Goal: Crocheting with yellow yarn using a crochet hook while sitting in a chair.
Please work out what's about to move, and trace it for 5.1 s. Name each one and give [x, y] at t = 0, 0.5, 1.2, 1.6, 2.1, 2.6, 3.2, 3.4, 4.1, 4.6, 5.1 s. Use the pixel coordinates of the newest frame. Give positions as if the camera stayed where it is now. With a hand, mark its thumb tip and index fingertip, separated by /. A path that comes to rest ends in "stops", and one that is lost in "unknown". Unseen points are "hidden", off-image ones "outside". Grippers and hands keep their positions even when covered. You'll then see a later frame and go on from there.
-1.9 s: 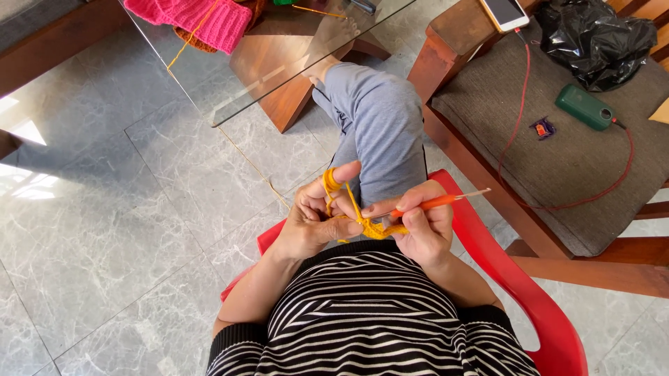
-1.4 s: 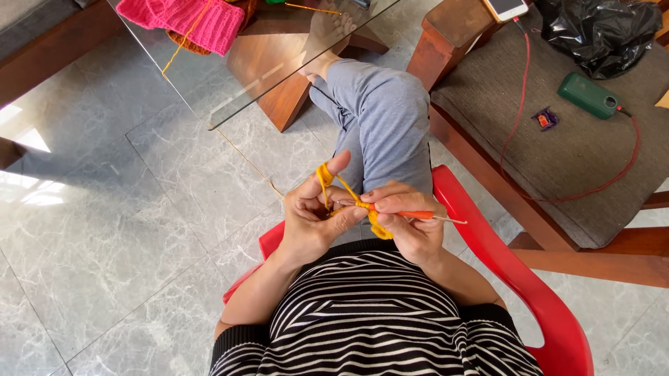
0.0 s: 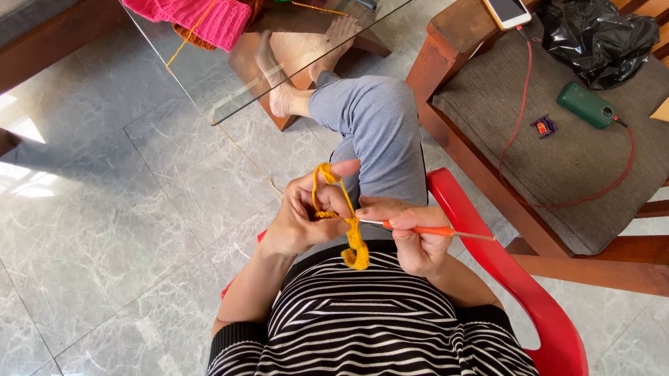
orange crochet hook: [426, 230] [431, 237] [428, 235] [432, 231] [431, 222] [433, 212] [406, 185] [397, 184] [376, 152] [367, 141] [363, 141]
yellow yarn crochet strip: [355, 248] [371, 230] [353, 252] [378, 225] [358, 243] [370, 238] [388, 217] [386, 228] [388, 166] [391, 152] [392, 152]
left hand: [352, 231]/[351, 163] [363, 230]/[361, 171] [352, 237]/[366, 193] [360, 217]/[352, 171] [357, 225]/[363, 182] [366, 228]/[368, 185] [381, 202]/[348, 150] [373, 199]/[362, 164] [361, 162]/[359, 165] [355, 153]/[352, 154] [351, 152]/[348, 156]
right hand: [402, 232]/[395, 223] [405, 234]/[402, 223] [403, 239]/[396, 231] [405, 231]/[402, 220] [405, 228]/[396, 219] [415, 219]/[407, 210] [390, 186]/[385, 184] [384, 184]/[380, 186] [409, 172]/[403, 162] [426, 153]/[420, 150] [433, 151]/[432, 152]

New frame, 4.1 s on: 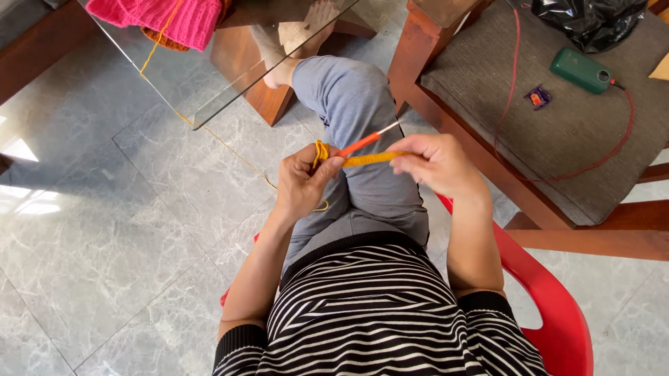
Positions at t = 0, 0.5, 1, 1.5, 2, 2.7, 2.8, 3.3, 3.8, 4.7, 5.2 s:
orange crochet hook: [358, 145] [351, 132] [348, 132] [349, 134] [354, 126] [371, 133] [384, 129] [395, 161] [391, 199] [384, 220] [401, 215]
yellow yarn crochet strip: [372, 159] [377, 141] [379, 142] [376, 141] [383, 136] [373, 132] [359, 148] [361, 181] [350, 188] [361, 191] [359, 197]
left hand: [343, 157]/[342, 160] [340, 145]/[338, 147] [337, 146]/[334, 149] [339, 147]/[336, 150] [345, 144]/[343, 149] [347, 149]/[343, 143] [342, 151]/[326, 111] [343, 185]/[305, 123] [344, 194]/[306, 133] [351, 212]/[324, 153] [345, 199]/[308, 137]
right hand: [395, 162]/[388, 153] [414, 139]/[407, 137] [421, 136]/[420, 137] [412, 132]/[409, 131] [337, 142]/[349, 138] [344, 146]/[344, 136] [359, 138]/[356, 129] [375, 164]/[373, 159] [358, 190]/[358, 180] [348, 206]/[352, 199] [377, 206]/[383, 195]

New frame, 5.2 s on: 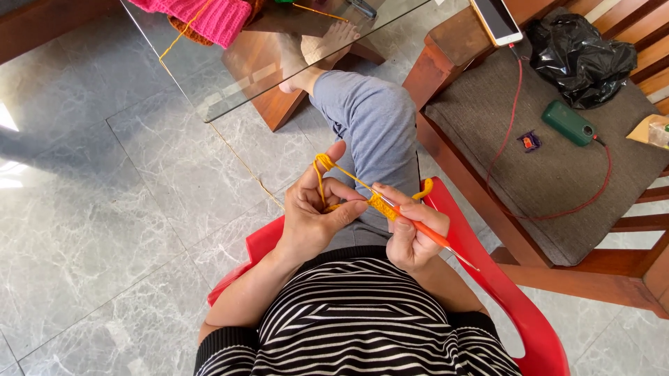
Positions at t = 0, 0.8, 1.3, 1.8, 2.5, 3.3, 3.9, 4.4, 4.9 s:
orange crochet hook: [424, 230] [423, 235] [417, 217] [418, 211] [427, 206] [394, 245] [427, 238] [413, 211] [401, 225]
yellow yarn crochet strip: [386, 208] [388, 207] [378, 207] [386, 206] [384, 214] [402, 202] [386, 217] [378, 210] [383, 206]
left hand: [371, 208]/[343, 145] [370, 206]/[343, 145] [367, 212]/[346, 151] [369, 217]/[363, 157] [363, 213]/[360, 167] [369, 202]/[353, 159] [361, 212]/[357, 164] [377, 217]/[372, 179] [375, 208]/[363, 166]
right hand: [403, 219]/[409, 209] [404, 224]/[409, 215] [387, 210]/[388, 203] [404, 209]/[407, 205] [401, 204]/[402, 201] [367, 213]/[370, 210] [396, 227]/[399, 220] [387, 214]/[391, 207] [377, 219]/[381, 213]

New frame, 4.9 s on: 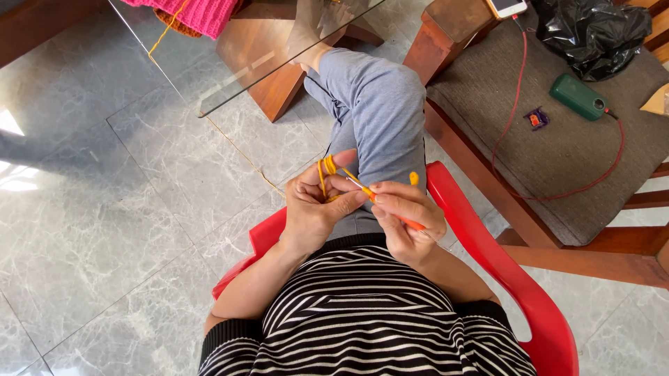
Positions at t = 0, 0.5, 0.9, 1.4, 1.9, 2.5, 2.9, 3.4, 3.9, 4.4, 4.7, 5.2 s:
orange crochet hook: [397, 213] [387, 226] [420, 222] [428, 215] [419, 210] [428, 187] [432, 189] [432, 189] [434, 189] [437, 196] [440, 196] [408, 191]
yellow yarn crochet strip: [378, 194] [391, 189] [377, 205] [380, 218] [372, 208] [386, 213] [387, 215] [388, 215] [388, 212] [388, 213] [390, 213] [376, 200]
left hand: [370, 196]/[356, 153] [365, 202]/[344, 143] [360, 204]/[341, 141] [362, 217]/[357, 166] [367, 213]/[360, 169] [367, 217]/[361, 176] [367, 219]/[362, 186] [371, 218]/[365, 190] [370, 213]/[364, 196] [370, 214]/[367, 200] [372, 211]/[367, 201] [391, 213]/[379, 173]
right hand: [373, 207]/[376, 201] [363, 211]/[367, 212] [395, 215]/[400, 208] [405, 213]/[408, 206] [395, 208]/[397, 202] [414, 193]/[413, 188] [414, 197]/[415, 194] [416, 195]/[416, 191] [417, 195]/[417, 191] [418, 200]/[420, 195] [416, 201]/[418, 196] [394, 196]/[394, 190]

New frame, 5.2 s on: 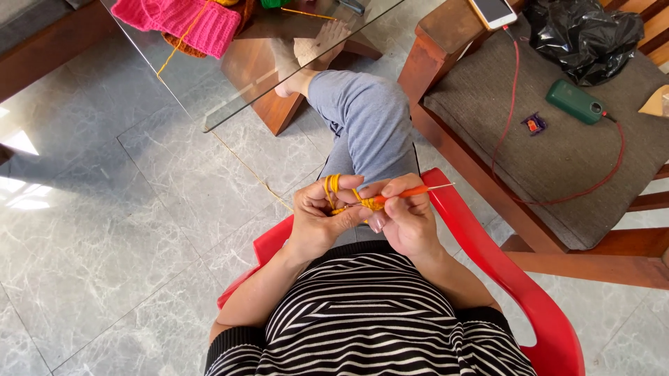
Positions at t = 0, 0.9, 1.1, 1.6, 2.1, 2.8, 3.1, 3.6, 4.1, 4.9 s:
orange crochet hook: [403, 194] [423, 187] [425, 193] [432, 199] [418, 186] [410, 214] [405, 220] [358, 205] [409, 217] [419, 230]
yellow yarn crochet strip: [372, 204] [383, 222] [383, 225] [383, 223] [383, 214] [373, 207] [373, 211] [367, 198] [368, 207] [372, 232]
left hand: [386, 216]/[374, 178] [364, 229]/[362, 204] [361, 236]/[360, 212] [364, 226]/[361, 207] [370, 217]/[366, 204] [370, 218]/[363, 173] [368, 219]/[362, 175] [356, 197]/[336, 158] [354, 206]/[336, 153] [351, 219]/[344, 183]
right hand: [390, 200]/[390, 194] [414, 197]/[409, 194] [409, 205]/[406, 201] [415, 208]/[413, 203] [412, 192]/[409, 190] [384, 215]/[389, 207] [377, 222]/[380, 212] [358, 213]/[345, 209] [396, 215]/[389, 207] [407, 229]/[404, 220]

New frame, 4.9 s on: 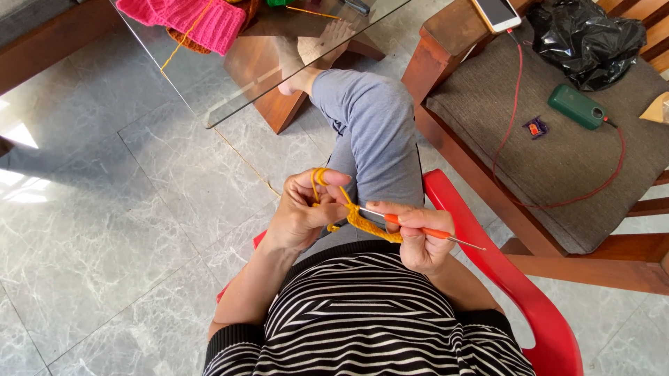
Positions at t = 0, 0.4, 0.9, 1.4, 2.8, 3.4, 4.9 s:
orange crochet hook: [422, 229] [430, 226] [421, 239] [425, 209] [414, 204] [414, 216] [425, 197]
yellow yarn crochet strip: [374, 230] [382, 227] [375, 234] [387, 233] [384, 209] [386, 209] [396, 222]
left hand: [354, 217]/[348, 181] [359, 225]/[357, 184] [355, 226]/[363, 193] [367, 227]/[370, 199] [365, 194]/[361, 170] [362, 183]/[370, 177] [372, 215]/[372, 190]
right hand: [411, 228]/[407, 218] [415, 226]/[410, 217] [401, 243]/[400, 234] [416, 212]/[407, 209] [384, 197]/[384, 192] [400, 215]/[402, 207] [414, 198]/[407, 194]

